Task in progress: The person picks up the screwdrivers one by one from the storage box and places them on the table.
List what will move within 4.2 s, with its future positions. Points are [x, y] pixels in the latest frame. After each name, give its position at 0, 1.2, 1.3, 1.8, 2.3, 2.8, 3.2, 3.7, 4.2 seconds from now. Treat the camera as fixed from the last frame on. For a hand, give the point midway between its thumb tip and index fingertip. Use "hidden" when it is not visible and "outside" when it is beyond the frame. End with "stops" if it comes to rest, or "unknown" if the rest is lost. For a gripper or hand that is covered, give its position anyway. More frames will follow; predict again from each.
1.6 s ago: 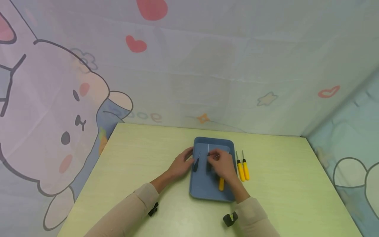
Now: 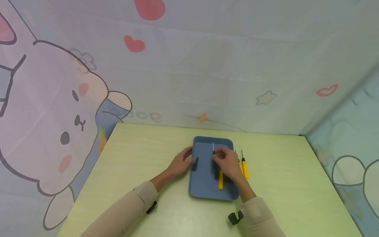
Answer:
small black screwdriver: [214, 155] [217, 154] [217, 154] [220, 152] [224, 152] [228, 151] [229, 152] [232, 153] [236, 155]
right hand: [211, 152] [214, 151] [215, 151] [217, 150] [220, 149] [224, 149] [225, 149] [228, 150] [232, 151]

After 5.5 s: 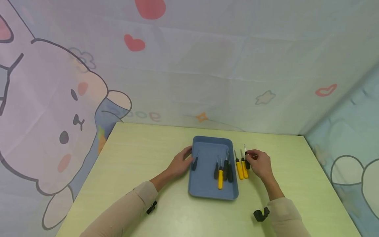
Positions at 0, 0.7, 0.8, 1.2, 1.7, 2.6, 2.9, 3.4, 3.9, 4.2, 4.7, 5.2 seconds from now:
right hand: [242, 152] [244, 154] [244, 155] [243, 157] [243, 158] [243, 159] [245, 157] [244, 152] [238, 148] [234, 146] [225, 146] [217, 147]

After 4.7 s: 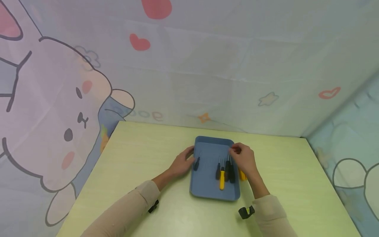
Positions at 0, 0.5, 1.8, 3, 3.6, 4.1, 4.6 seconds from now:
right hand: [227, 146] [219, 148] [204, 148] [197, 155] stops

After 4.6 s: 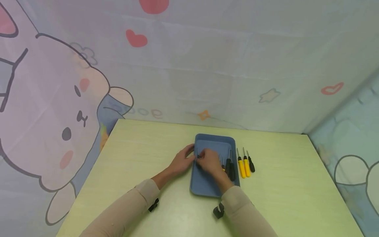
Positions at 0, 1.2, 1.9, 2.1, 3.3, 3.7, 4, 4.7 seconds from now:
small black screwdriver: [198, 159] [200, 157] [203, 152] [204, 152] [208, 151] [210, 151] [212, 152] [214, 152]
right hand: [197, 156] [198, 155] [200, 150] [201, 150] [206, 150] [207, 150] [209, 150] [211, 151]

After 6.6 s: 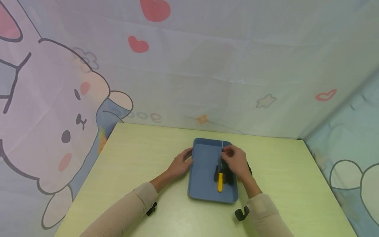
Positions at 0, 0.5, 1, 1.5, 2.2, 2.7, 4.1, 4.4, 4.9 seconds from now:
small black screwdriver: [223, 153] [224, 153] [225, 153] [226, 152] [227, 152] [228, 152] [246, 152] [250, 154] [253, 156]
right hand: [219, 150] [220, 151] [221, 150] [222, 150] [223, 148] [225, 148] [241, 150] [244, 150] [247, 152]

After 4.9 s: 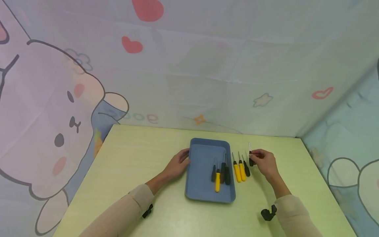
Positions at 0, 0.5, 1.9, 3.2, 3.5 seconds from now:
small black screwdriver: [250, 155] [251, 157] [249, 165] [248, 167] hidden
right hand: [245, 152] [246, 154] [244, 160] [241, 154] [236, 153]

